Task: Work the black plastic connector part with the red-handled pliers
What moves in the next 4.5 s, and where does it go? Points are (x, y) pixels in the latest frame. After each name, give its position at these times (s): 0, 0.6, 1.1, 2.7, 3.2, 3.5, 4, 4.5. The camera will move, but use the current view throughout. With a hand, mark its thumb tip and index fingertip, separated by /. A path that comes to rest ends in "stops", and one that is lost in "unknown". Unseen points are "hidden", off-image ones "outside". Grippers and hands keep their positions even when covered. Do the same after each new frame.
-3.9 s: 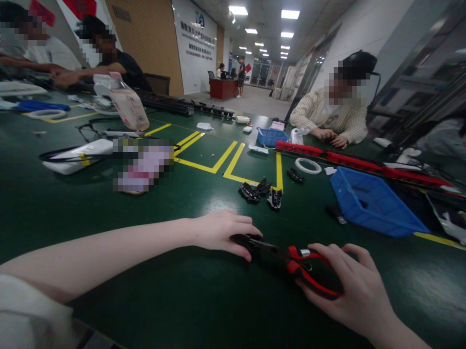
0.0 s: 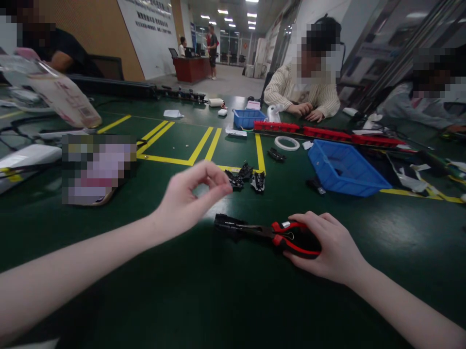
left hand: (228, 188)/(228, 186) (239, 239)/(245, 217) (237, 238)/(244, 218) (241, 246)/(235, 226) (240, 248)/(234, 228) (238, 247)/(236, 228) (239, 245)/(235, 228) (237, 246)/(239, 225)

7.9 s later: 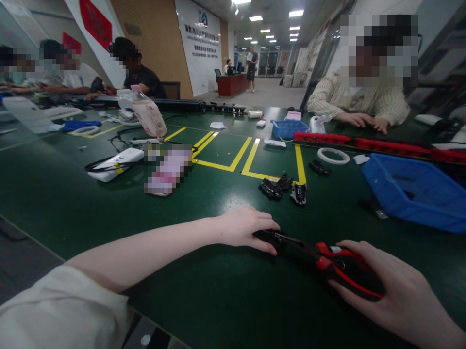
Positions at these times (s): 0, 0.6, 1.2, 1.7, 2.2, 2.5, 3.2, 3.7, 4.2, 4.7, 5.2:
left hand: (275, 256)/(277, 234) (274, 256)/(286, 234) (262, 249)/(286, 239) (272, 262)/(290, 211) (279, 258)/(284, 212) (278, 267)/(282, 223) unknown
right hand: (335, 278)/(337, 247) (337, 277)/(336, 243) (342, 273)/(344, 238) (342, 274)/(344, 238) (341, 274)/(342, 238) (341, 273)/(341, 237) (337, 275)/(335, 240) (334, 281)/(332, 244) (334, 279)/(331, 241) (333, 280)/(331, 242) (335, 281)/(333, 245)

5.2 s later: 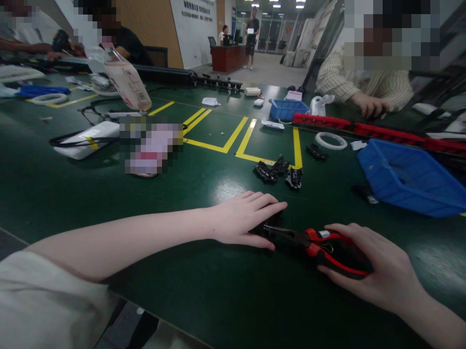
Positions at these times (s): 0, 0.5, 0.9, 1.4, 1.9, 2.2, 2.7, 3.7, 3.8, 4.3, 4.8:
red-handled pliers: (315, 243) (317, 252) (316, 252) (328, 242) (324, 219) (326, 216) (304, 201) (306, 217) (306, 217) (308, 219) (310, 218)
black plastic connector part: (265, 229) (265, 233) (265, 232) (263, 229) (263, 227) (265, 220) (261, 211) (263, 215) (263, 216) (262, 218) (262, 214)
left hand: (274, 251)/(287, 207) (271, 262)/(290, 214) (271, 262)/(290, 213) (275, 259)/(276, 215) (270, 246)/(272, 216) (277, 242)/(269, 219) (269, 226)/(262, 214) (258, 221)/(256, 217) (259, 222)/(257, 217) (271, 232)/(256, 222) (273, 234)/(266, 216)
right hand: (324, 262)/(326, 229) (325, 268)/(327, 235) (325, 269)/(324, 236) (335, 254)/(343, 220) (329, 235)/(338, 210) (331, 231)/(327, 203) (312, 209)/(308, 189) (301, 217)/(299, 206) (301, 218)/(300, 208) (301, 219)/(303, 219) (303, 219)/(306, 219)

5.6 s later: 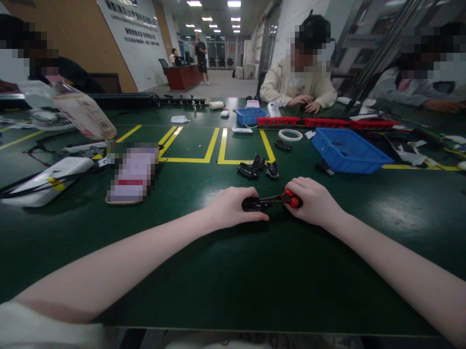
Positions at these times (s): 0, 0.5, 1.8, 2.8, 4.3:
left hand: (269, 220)/(258, 207) (271, 218)/(257, 210) (267, 221)/(257, 217) (267, 217)/(262, 205) (267, 216)/(266, 204)

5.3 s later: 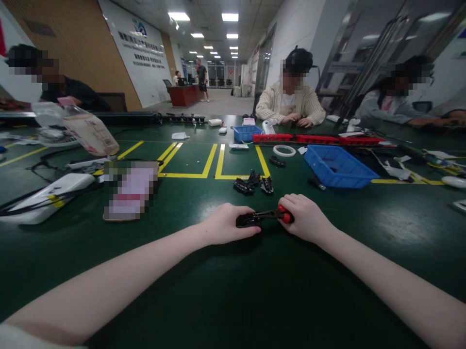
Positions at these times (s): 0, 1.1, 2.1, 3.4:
left hand: (260, 231)/(259, 222) (259, 228)/(255, 220) (262, 239)/(257, 228) (255, 235)/(250, 229)

